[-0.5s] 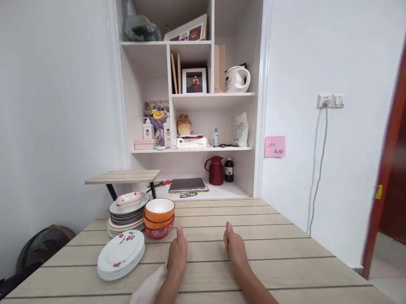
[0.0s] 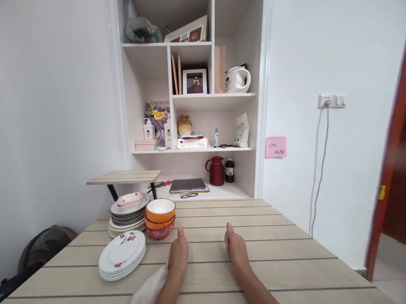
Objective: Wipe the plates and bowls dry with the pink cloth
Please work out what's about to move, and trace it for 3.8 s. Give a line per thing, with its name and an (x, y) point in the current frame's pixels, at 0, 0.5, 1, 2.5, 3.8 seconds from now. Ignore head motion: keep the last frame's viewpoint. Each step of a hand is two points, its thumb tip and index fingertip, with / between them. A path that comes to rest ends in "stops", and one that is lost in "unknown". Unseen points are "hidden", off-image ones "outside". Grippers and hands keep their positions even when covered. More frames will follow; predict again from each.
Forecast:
orange bowl with white inside: (160, 210) (160, 210) (160, 210) (207, 241) (203, 232)
pink cloth: (150, 286) (150, 286) (150, 286) (184, 254) (210, 247)
right hand: (228, 224)/(231, 246) (228, 225)/(227, 244) (210, 229)/(207, 225) (216, 262)/(213, 264) (219, 231)/(217, 223)

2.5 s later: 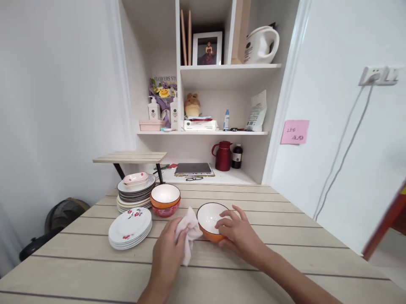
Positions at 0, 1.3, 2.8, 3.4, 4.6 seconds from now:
orange bowl with white inside: (213, 221) (208, 212) (213, 214) (217, 212) (219, 214)
pink cloth: (189, 232) (215, 227) (227, 237) (224, 232) (230, 239)
left hand: (183, 229)/(184, 220) (208, 233)/(216, 225) (220, 235)/(231, 225) (216, 231)/(225, 224) (223, 239)/(234, 229)
right hand: (220, 241)/(217, 242) (226, 213)/(223, 205) (227, 209)/(224, 202) (228, 216)/(230, 198) (230, 214)/(227, 199)

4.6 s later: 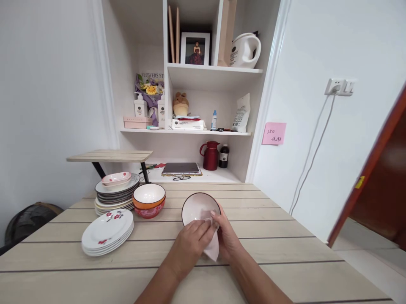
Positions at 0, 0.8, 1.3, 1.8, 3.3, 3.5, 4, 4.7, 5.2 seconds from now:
orange bowl with white inside: (202, 212) (198, 211) (204, 214) (199, 211) (202, 214) (192, 213) (206, 215) (198, 215) (196, 211)
pink cloth: (211, 236) (209, 232) (209, 233) (209, 232) (207, 231) (202, 228) (209, 232) (211, 234) (207, 229)
left hand: (205, 237)/(216, 227) (201, 233)/(210, 225) (203, 234)/(213, 228) (201, 234)/(209, 225) (202, 234)/(210, 229) (197, 231)/(204, 223) (205, 235)/(214, 230) (202, 236)/(212, 226) (198, 233)/(208, 223)
right hand: (211, 212)/(211, 198) (206, 219)/(213, 198) (214, 210)/(214, 195) (207, 217)/(213, 197) (214, 211)/(214, 198) (204, 219)/(206, 199) (217, 211)/(215, 196) (208, 214)/(207, 200) (207, 217)/(210, 198)

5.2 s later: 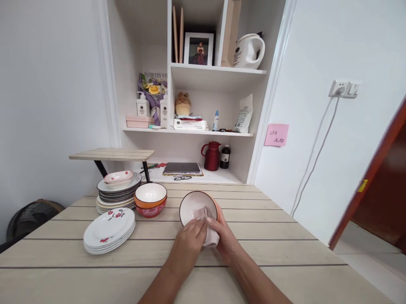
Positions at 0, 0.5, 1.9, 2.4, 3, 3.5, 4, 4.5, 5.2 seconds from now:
orange bowl with white inside: (199, 211) (206, 216) (205, 216) (195, 214) (207, 218) (209, 218) (208, 218) (203, 220) (204, 221)
pink cloth: (209, 229) (212, 233) (213, 234) (208, 231) (210, 231) (212, 233) (213, 233) (211, 230) (212, 239)
left hand: (200, 233)/(210, 224) (206, 235)/(214, 229) (208, 237)/(216, 230) (201, 234)/(209, 225) (205, 234)/(212, 229) (221, 267)/(215, 236) (204, 251)/(216, 226) (205, 242)/(214, 234) (213, 265)/(221, 236)
right hand: (209, 217)/(212, 198) (217, 212)/(216, 197) (214, 213)/(212, 200) (207, 218)/(207, 203) (216, 213)/(219, 198) (218, 214)/(221, 199) (217, 213)/(220, 199) (213, 214)/(212, 203) (213, 217)/(213, 203)

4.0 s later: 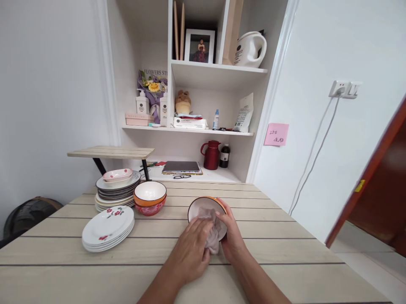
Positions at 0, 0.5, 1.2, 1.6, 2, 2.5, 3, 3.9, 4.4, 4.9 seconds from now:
orange bowl with white inside: (207, 217) (203, 219) (203, 219) (202, 220) (198, 216) (206, 218) (201, 216) (204, 217) (199, 213) (204, 216)
left hand: (203, 249)/(215, 225) (204, 241)/(213, 232) (212, 263)/(220, 235) (214, 250)/(218, 230) (205, 237)/(214, 227) (208, 239)/(215, 232) (208, 239)/(218, 230) (211, 241)/(219, 233) (201, 237)/(214, 225) (205, 236)/(212, 232)
right hand: (217, 212)/(219, 198) (213, 212)/(211, 201) (212, 215)/(213, 202) (212, 215)/(212, 203) (206, 219)/(208, 203) (214, 214)/(211, 202) (211, 216)/(210, 201) (215, 215)/(210, 200) (210, 219)/(210, 200) (214, 217)/(213, 200)

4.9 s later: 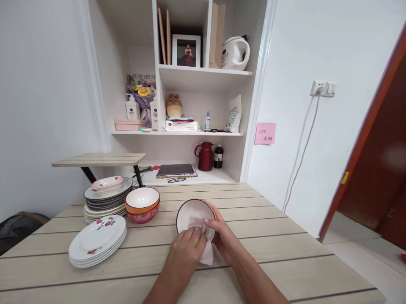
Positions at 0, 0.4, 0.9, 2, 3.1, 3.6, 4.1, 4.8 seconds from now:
orange bowl with white inside: (197, 220) (193, 218) (199, 223) (197, 229) (197, 226) (195, 224) (192, 219) (193, 205)
pink cloth: (205, 241) (201, 243) (201, 245) (191, 229) (206, 233) (200, 229) (191, 221) (198, 209)
left hand: (199, 241)/(206, 236) (197, 242)/(210, 232) (198, 244)/(206, 240) (188, 230)/(188, 222) (205, 247)/(212, 237) (199, 242)/(205, 236) (199, 242)/(207, 231) (198, 221)/(204, 217)
right hand: (206, 221)/(205, 203) (201, 223)/(201, 204) (208, 221)/(205, 206) (204, 228)/(201, 211) (206, 221)/(203, 208) (204, 219)/(203, 206) (204, 224)/(207, 202) (202, 200)/(200, 192)

